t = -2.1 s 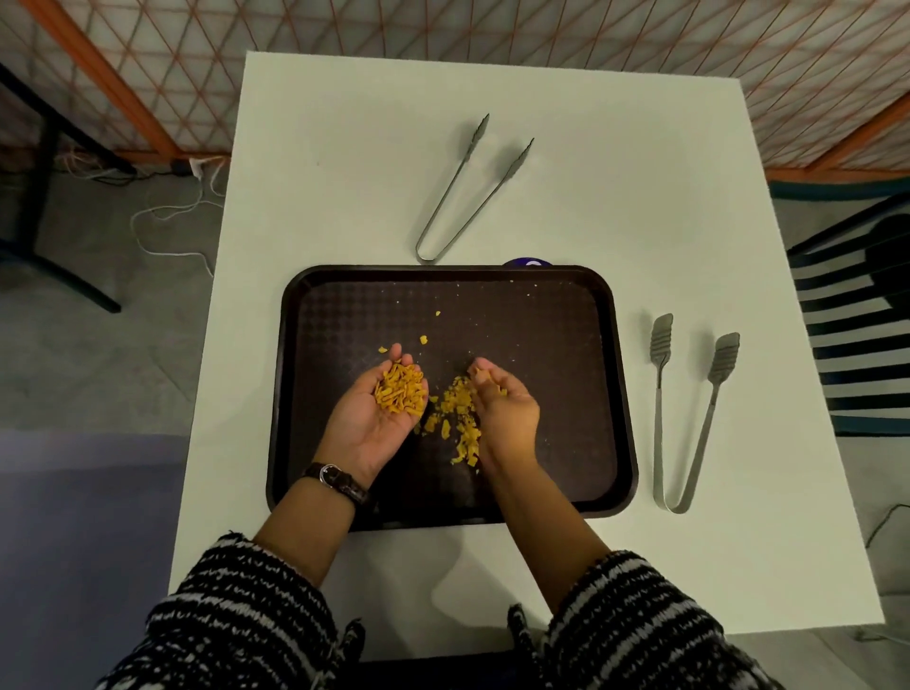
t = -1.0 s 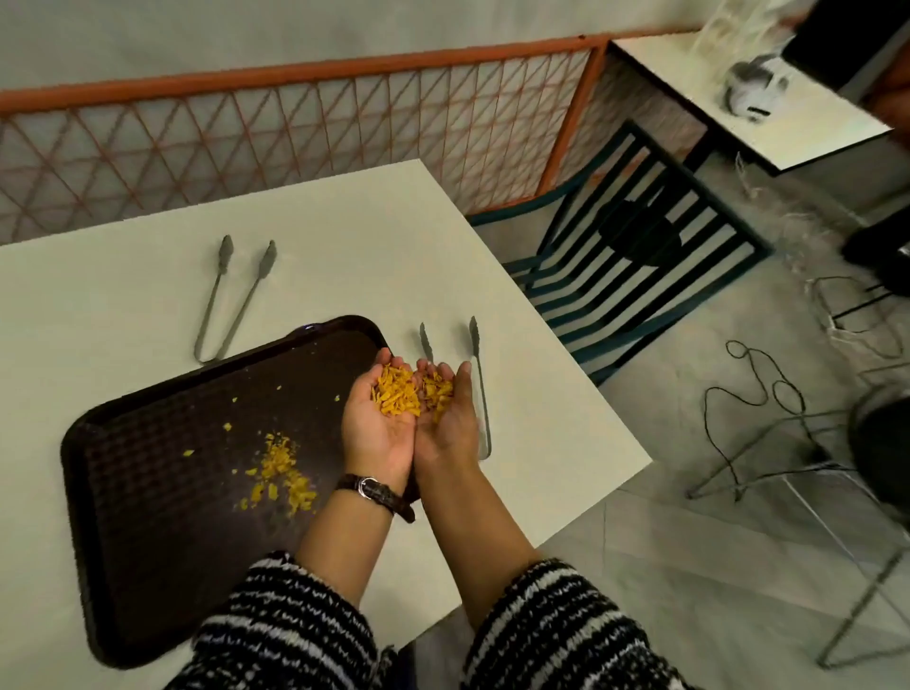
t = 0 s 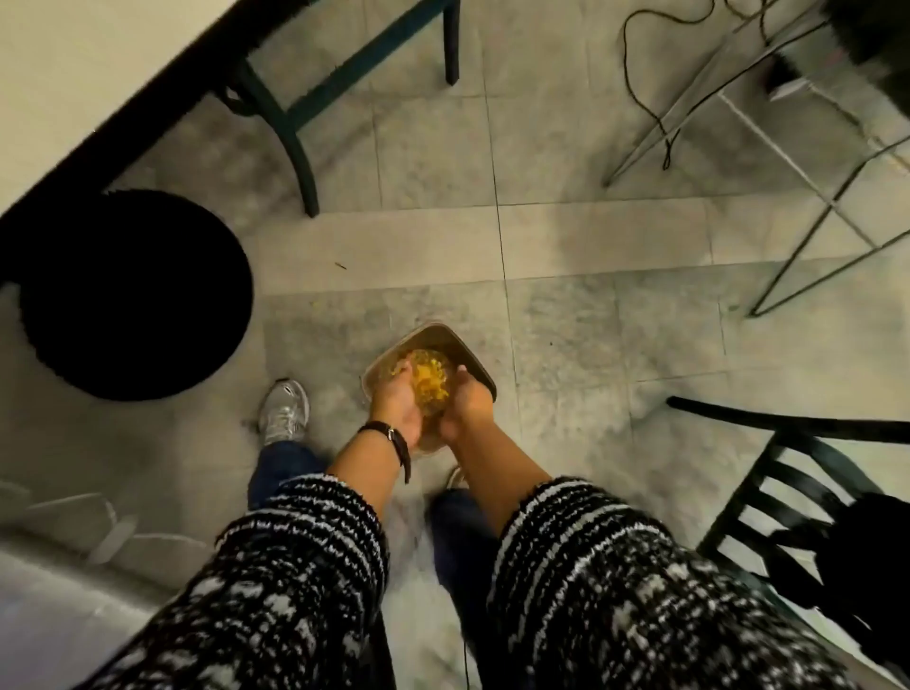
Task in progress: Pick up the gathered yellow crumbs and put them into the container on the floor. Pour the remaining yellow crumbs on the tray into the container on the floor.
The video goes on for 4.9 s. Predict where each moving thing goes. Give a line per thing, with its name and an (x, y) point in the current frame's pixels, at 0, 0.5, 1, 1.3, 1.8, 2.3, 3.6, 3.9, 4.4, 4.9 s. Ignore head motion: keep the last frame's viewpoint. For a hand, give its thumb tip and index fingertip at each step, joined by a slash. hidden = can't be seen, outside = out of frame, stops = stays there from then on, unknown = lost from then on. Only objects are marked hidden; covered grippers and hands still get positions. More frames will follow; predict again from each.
left hand: (412, 363)/(435, 363) (445, 364)/(458, 366) (187, 169)/(331, 154) unknown
right hand: (459, 365)/(436, 374) (481, 325)/(440, 334) (371, 230)/(366, 235) unknown

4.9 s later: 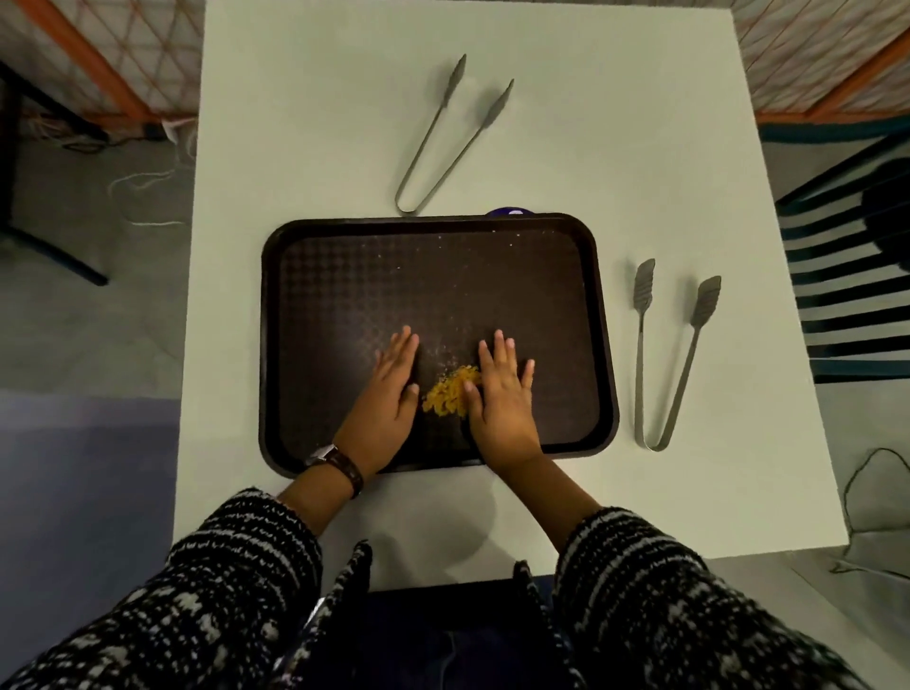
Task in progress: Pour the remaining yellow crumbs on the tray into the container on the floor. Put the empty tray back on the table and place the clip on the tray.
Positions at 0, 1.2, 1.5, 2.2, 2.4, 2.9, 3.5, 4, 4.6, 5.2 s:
dark brown plastic tray: (437, 339) (430, 361) (503, 437) outside outside outside outside outside outside outside
small pile of yellow crumbs: (449, 393) (436, 432) (488, 483) outside outside (613, 644) (569, 547) stops
left hand: (413, 380)/(412, 331) (417, 378)/(438, 348) (480, 478)/(514, 450) outside outside outside (628, 684)/(648, 666) (631, 686)/(650, 669) outside outside
right hand: (471, 379)/(483, 340) (604, 392)/(613, 380) (683, 528)/(665, 499) outside outside outside outside outside outside outside

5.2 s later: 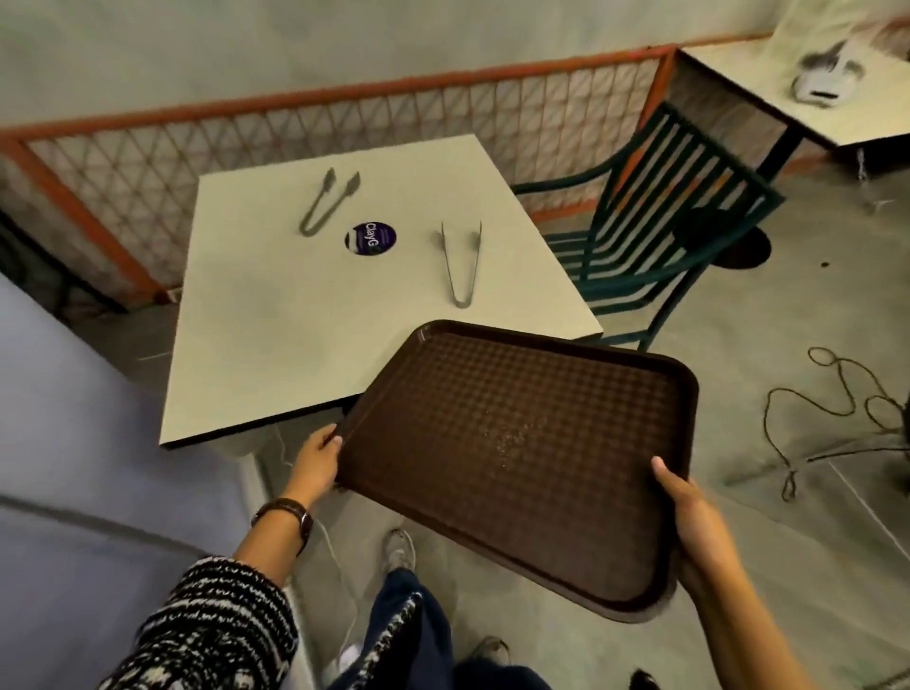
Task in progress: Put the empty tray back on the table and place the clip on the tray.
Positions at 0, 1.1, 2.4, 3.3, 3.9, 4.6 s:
dark brown plastic tray: (523, 448) (324, 370) (314, 258) (313, 246) stops
metal tongs: (461, 265) (461, 265) (461, 265) (461, 265) (466, 264) (404, 245)
metal tongs: (327, 203) (327, 203) (327, 203) (327, 203) (327, 203) (350, 176)
left hand: (340, 435)/(348, 426) (191, 440)/(196, 416) (215, 267)/(216, 288) (251, 259)/(247, 249) (353, 247)/(361, 239) (351, 185)/(330, 173)
right hand: (647, 458)/(631, 456) (437, 358)/(435, 346) (405, 238)/(401, 234) (426, 252)/(432, 242) (449, 276)/(477, 256) (399, 264)/(412, 231)

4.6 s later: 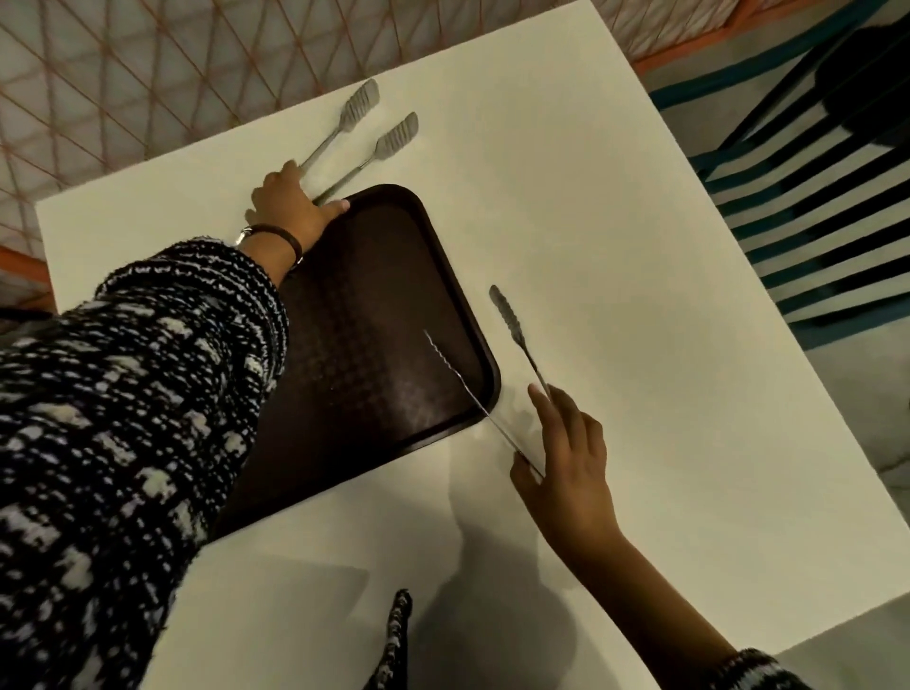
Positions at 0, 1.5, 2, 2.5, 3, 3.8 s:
metal tongs: (509, 396) (433, 354) (354, 354) (345, 346) (354, 334) (365, 329)
metal tongs: (334, 161) (197, 446) (224, 454) (215, 457) (236, 469) (255, 402)
left hand: (348, 202)/(292, 167) (106, 523)/(138, 497) (141, 537)/(171, 512) (133, 536)/(167, 517) (173, 546)/(191, 537) (183, 466)/(210, 453)
right hand: (512, 460)/(533, 388) (440, 417)/(437, 347) (363, 407)/(350, 344) (349, 395)/(344, 335) (363, 385)/(356, 322) (344, 392)/(385, 327)

